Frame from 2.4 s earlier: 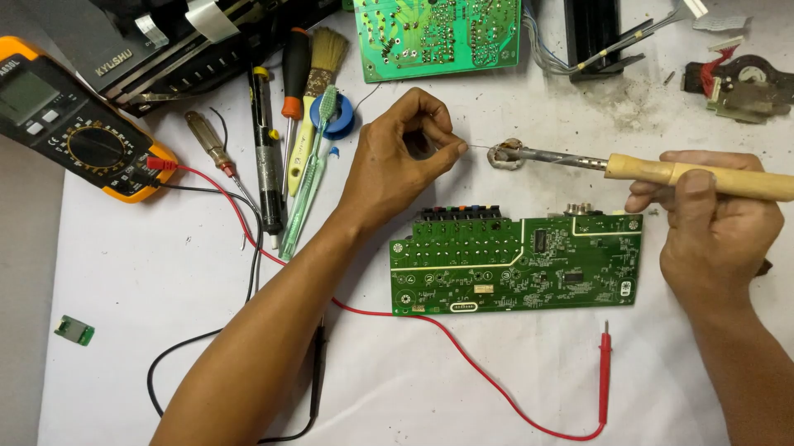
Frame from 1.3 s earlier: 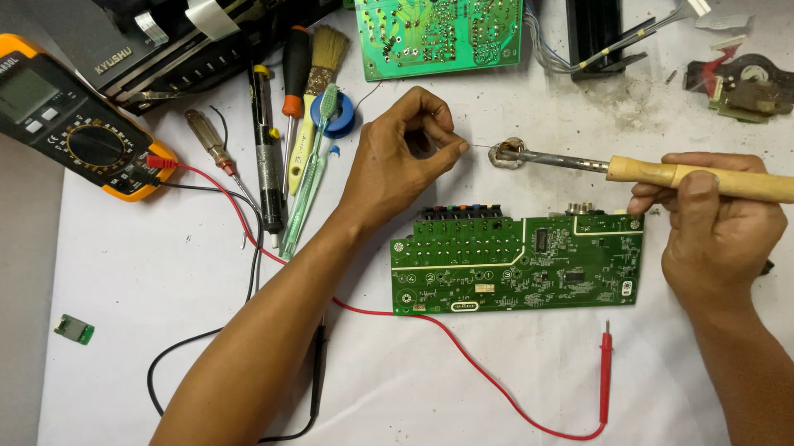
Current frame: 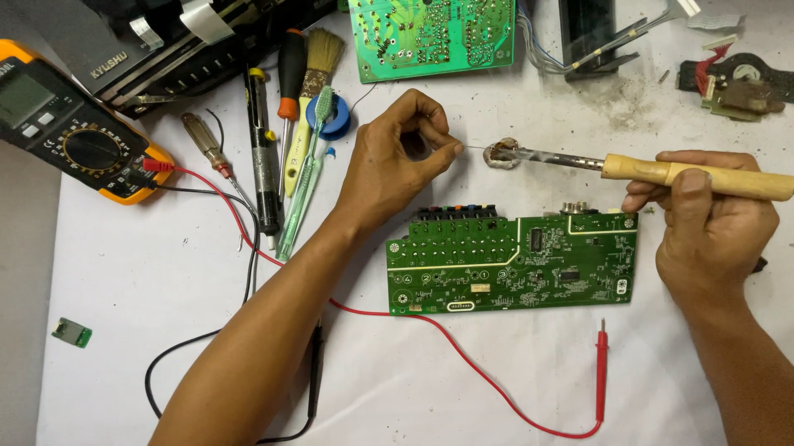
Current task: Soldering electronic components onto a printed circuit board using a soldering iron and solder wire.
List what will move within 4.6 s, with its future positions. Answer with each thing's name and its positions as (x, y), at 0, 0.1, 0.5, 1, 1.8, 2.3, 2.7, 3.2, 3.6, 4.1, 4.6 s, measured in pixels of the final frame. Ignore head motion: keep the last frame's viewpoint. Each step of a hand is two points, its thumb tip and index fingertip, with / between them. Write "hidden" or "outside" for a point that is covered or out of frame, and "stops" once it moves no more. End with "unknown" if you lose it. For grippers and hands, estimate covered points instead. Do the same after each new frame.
wooden-handled soldering iron: (641, 171) (641, 171) (660, 167) (656, 169) (652, 171) (653, 171) (660, 169) stops
thin piece of solder wire: (470, 147) (471, 148) (472, 148) (472, 148) (471, 147) (473, 145) (483, 146) (485, 145) (486, 144) (490, 139) (493, 137)
left hand: (460, 148)/(442, 135) (460, 147)/(442, 135) (461, 148)/(443, 136) (460, 149)/(442, 137) (461, 149)/(443, 137) (461, 146)/(445, 134) (472, 148)/(460, 134) (467, 149)/(465, 137) (468, 146)/(466, 136) (473, 142)/(467, 129) (475, 139)/(467, 124)
right hand: (690, 166)/(670, 162) (686, 166)/(667, 163) (714, 162)/(694, 160) (704, 163)/(689, 160) (700, 164)/(685, 161) (703, 165)/(686, 162) (712, 164)/(694, 162) (709, 165)/(693, 163) (713, 167)/(696, 163) (720, 169)/(704, 163) (720, 168)/(700, 165)

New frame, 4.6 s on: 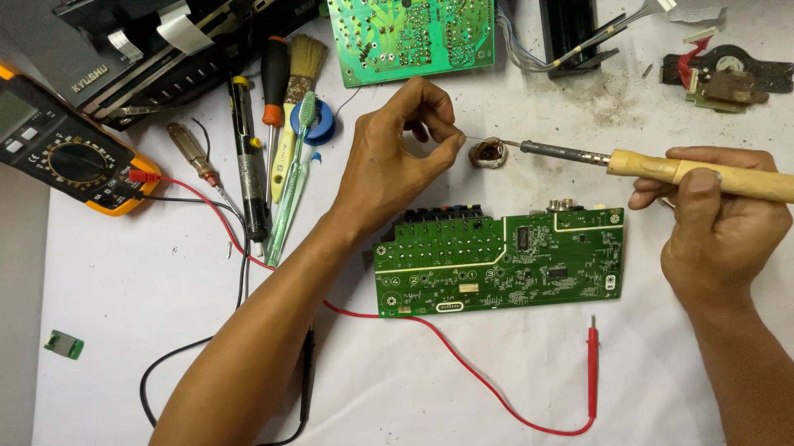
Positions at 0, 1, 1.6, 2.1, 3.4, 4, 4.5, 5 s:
wooden-handled soldering iron: (646, 167) (605, 230) (572, 256) (572, 258) (564, 259) stops
thin piece of solder wire: (471, 138) (377, 215) (378, 225) stops
left hand: (455, 141)/(445, 126) (366, 217)/(344, 207) (370, 227)/(347, 216) stops
right hand: (699, 161)/(682, 159) (673, 230)/(647, 215) (621, 262)/(614, 241) (626, 253)/(606, 248) (610, 261)/(601, 244) (609, 263)/(601, 246) (608, 270)/(601, 243) (608, 263)/(600, 243)

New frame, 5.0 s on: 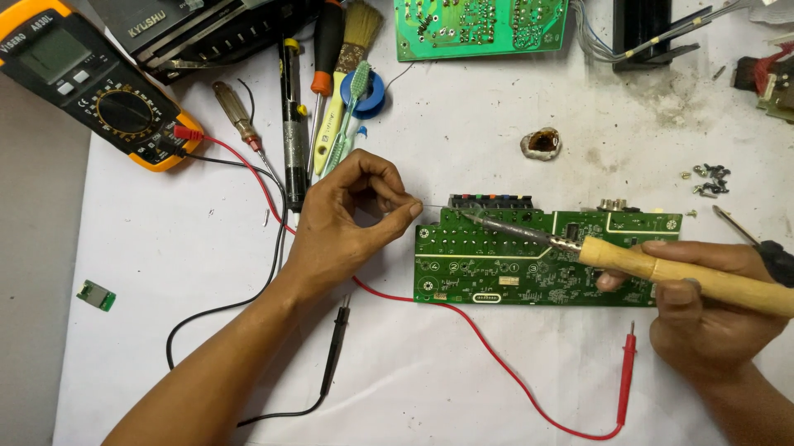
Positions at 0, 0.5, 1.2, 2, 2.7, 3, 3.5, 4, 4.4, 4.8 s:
right hand: (669, 270)/(657, 249) (664, 275)/(657, 251) (664, 282)/(658, 250) (667, 272)/(655, 243) (677, 261)/(660, 248) (670, 270)/(657, 242) (673, 266)/(657, 245) (672, 264)/(659, 239) (674, 257)/(656, 236) (673, 254)/(656, 234)

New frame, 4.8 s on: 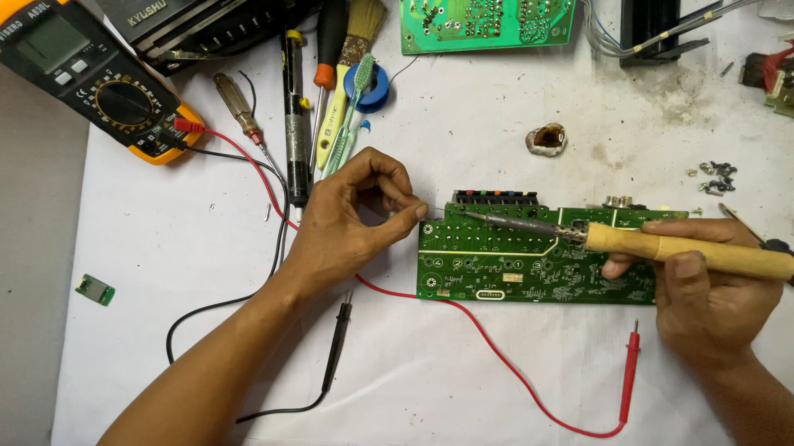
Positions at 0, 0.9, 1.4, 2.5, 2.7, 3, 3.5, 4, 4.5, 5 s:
wooden-handled soldering iron: (625, 243) (633, 240) (633, 240) (724, 181) (713, 177) (705, 175) (734, 175) stops
thin piece of solder wire: (433, 208) (433, 209) (432, 207) (477, 144) (513, 136) (531, 127) (538, 129) (537, 129) (538, 127) (549, 123)
left hand: (425, 212)/(406, 195) (425, 211)/(406, 195) (422, 211)/(405, 194) (457, 146)/(439, 131) (493, 140)/(483, 123) (514, 126)/(508, 110) (522, 132)/(519, 115) (518, 131)/(518, 114) (516, 129)/(518, 111) (527, 123)/(536, 96)
right hand: (679, 252)/(661, 232) (691, 247)/(672, 229) (693, 244)/(668, 229) outside/(777, 172) (768, 180)/(756, 170) (756, 170)/(744, 168) outside/(784, 168) outside/(782, 172) outside/(787, 172) outside/(785, 169)

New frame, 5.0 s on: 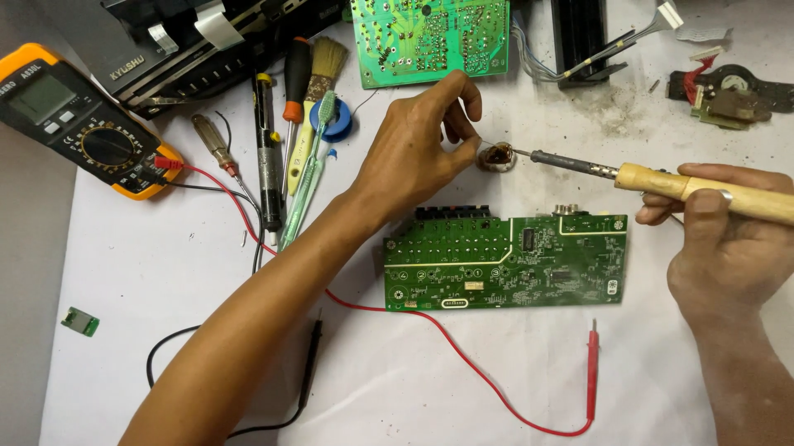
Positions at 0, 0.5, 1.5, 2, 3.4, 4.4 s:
wooden-handled soldering iron: (654, 182) (658, 182) (587, 231) (591, 231) (526, 313) (518, 316)
thin piece of solder wire: (485, 141) (481, 140) (379, 216) (380, 217) (368, 232) (368, 232)
left hand: (468, 142)/(470, 119) (461, 144)/(459, 117) (370, 221)/(344, 201) (371, 221)/(348, 199) (360, 236)/(345, 202) (360, 235)/(345, 203)
right hand: (710, 180)/(697, 170) (720, 183)/(696, 174) (650, 223)/(622, 217) (648, 229)/(630, 224) (561, 349)/(546, 307) (554, 357)/(535, 311)

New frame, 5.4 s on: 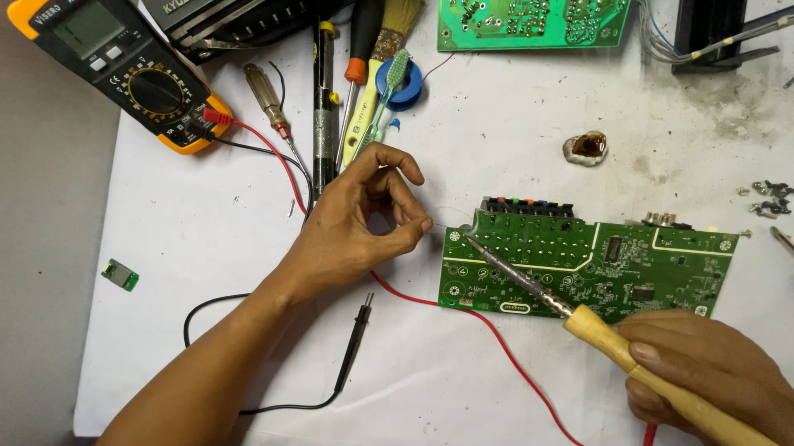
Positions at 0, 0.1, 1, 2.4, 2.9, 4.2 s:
wooden-handled soldering iron: (600, 338) (600, 338) (603, 336) (658, 295) outside outside
thin piece of solder wire: (439, 224) (439, 224) (438, 224) (438, 225) (442, 207) (591, 138)
left hand: (429, 225)/(417, 187) (429, 225)/(417, 187) (427, 224)/(415, 186) (425, 225)/(414, 185) (429, 206)/(409, 166) (566, 136)/(581, 98)
right hand: (632, 387)/(630, 342) (631, 386)/(631, 342) (634, 386)/(630, 340) (731, 305)/(675, 338) outside outside

